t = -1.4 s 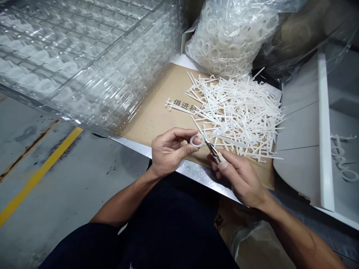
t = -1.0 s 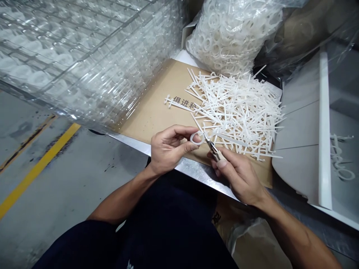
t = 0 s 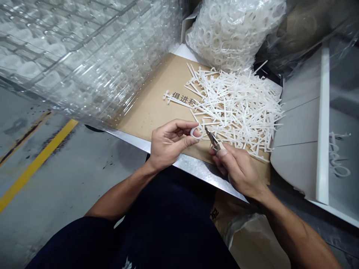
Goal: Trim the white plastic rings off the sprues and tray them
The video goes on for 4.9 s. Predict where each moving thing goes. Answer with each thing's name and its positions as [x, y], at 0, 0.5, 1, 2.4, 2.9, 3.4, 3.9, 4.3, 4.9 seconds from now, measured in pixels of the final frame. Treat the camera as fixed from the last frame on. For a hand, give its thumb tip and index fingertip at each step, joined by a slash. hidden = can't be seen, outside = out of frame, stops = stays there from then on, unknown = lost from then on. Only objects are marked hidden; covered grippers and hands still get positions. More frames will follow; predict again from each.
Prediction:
small side cutters with pale handles: [215, 143] [225, 143] [227, 146] [237, 137] [237, 140] [236, 143] [272, 127] [280, 131] [268, 130]
white plastic ring: [197, 132] [192, 130] [191, 128] outside outside hidden hidden hidden hidden
white branched plastic sprue: hidden hidden hidden hidden hidden hidden hidden [234, 151] [241, 153]
left hand: [201, 143]/[196, 125] [196, 138]/[192, 120] [194, 137]/[191, 120] outside outside outside [225, 145]/[224, 142] [239, 135]/[236, 134] [241, 126]/[233, 122]
right hand: [217, 148]/[211, 159] [225, 151]/[214, 153] [225, 156]/[219, 147] [232, 150]/[241, 130] unknown

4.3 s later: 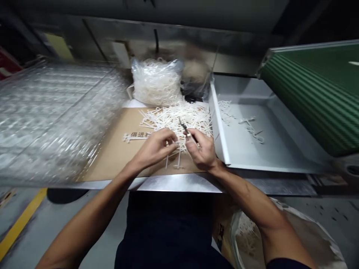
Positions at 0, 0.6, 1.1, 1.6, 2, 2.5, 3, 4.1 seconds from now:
small side cutters with pale handles: [188, 134] [185, 136] [179, 137] [176, 138] [173, 143] [166, 156] stops
white plastic ring: [173, 142] [164, 140] [161, 154] [160, 156] [148, 149] [148, 150] stops
white branched plastic sprue: [179, 157] [174, 156] [168, 158] [167, 160] [163, 169] stops
left hand: [178, 145]/[177, 145] [166, 140]/[165, 139] [159, 158]/[165, 148] [163, 160]/[163, 149] [154, 153]/[147, 145] [155, 154]/[146, 144] [156, 155]/[148, 144] [157, 155]/[151, 145]
right hand: [186, 141]/[184, 135] [188, 138]/[178, 141] [184, 139]/[173, 144] [182, 144]/[170, 145] [177, 146]/[170, 148] [168, 159]/[169, 168] [167, 159]/[170, 168] [168, 158]/[172, 170]

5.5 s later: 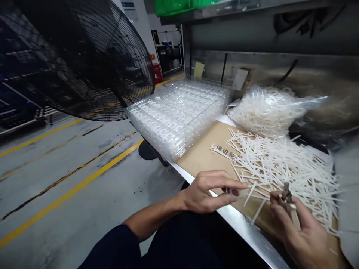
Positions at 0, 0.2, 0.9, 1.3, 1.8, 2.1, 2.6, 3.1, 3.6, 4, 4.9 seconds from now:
small side cutters with pale handles: [289, 202] [280, 204] [273, 204] [242, 229] [238, 206] [239, 197] [250, 191] [249, 191] [253, 195] [254, 197] [254, 192]
white plastic ring: [231, 191] [178, 148] hidden hidden hidden hidden hidden hidden hidden hidden hidden
white plastic ring: hidden hidden hidden hidden hidden hidden hidden outside outside outside [270, 156]
left hand: [241, 200]/[252, 189] [176, 150]/[188, 138] [163, 102]/[166, 102] [205, 100]/[201, 98] [342, 185]/[339, 185] outside outside outside outside outside [275, 161]/[266, 157]
right hand: [274, 204]/[272, 197] [267, 207]/[267, 197] [263, 208]/[265, 195] [248, 235]/[242, 217] [244, 213]/[246, 201] [253, 202]/[248, 194] [257, 199]/[258, 188] [255, 202]/[260, 188] [255, 201]/[258, 187] [258, 202]/[260, 188] [262, 203]/[262, 191]

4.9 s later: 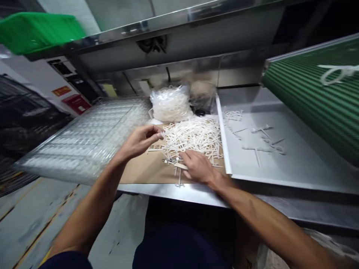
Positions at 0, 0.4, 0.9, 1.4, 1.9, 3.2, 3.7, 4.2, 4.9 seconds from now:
white plastic ring: [162, 134] [148, 149] [154, 153] [147, 147] [158, 155] [159, 161] stops
left hand: [164, 136]/[164, 136] [149, 151]/[149, 144] [161, 156]/[154, 148] [148, 145]/[150, 150] [154, 148]/[158, 158] [163, 166]/[157, 154] stops
right hand: [183, 167]/[180, 159] [179, 170]/[174, 162] [173, 167]/[172, 170] [175, 172]/[171, 166] [175, 169]/[174, 166] [172, 169]/[177, 178] stops

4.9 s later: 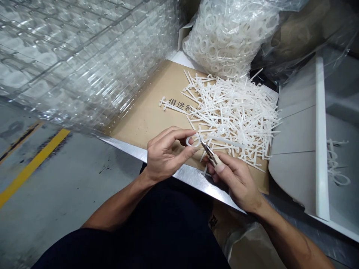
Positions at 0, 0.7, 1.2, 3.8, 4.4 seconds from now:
small side cutters with pale handles: [210, 154] [210, 154] [210, 154] [210, 158] [192, 198]
left hand: [196, 148]/[196, 132] [196, 148]/[197, 132] [196, 148]/[197, 133] outside [218, 156]/[223, 153]
right hand: [214, 162]/[213, 174] [214, 163]/[213, 175] [214, 162]/[209, 172] [209, 169]/[203, 160] [195, 212]/[191, 188]

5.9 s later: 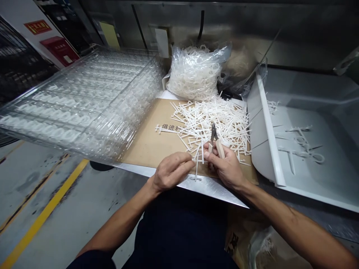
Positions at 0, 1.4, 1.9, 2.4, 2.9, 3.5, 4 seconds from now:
small side cutters with pale handles: [215, 141] [200, 154] [196, 158] stops
white plastic ring: [193, 158] [171, 144] [178, 149] stops
left hand: [190, 167]/[195, 165] [175, 149]/[170, 140] [182, 155]/[176, 144] [183, 155]/[178, 145] stops
right hand: [203, 154]/[204, 147] [204, 159]/[197, 162] [198, 163]/[201, 173] [199, 163]/[198, 172] stops

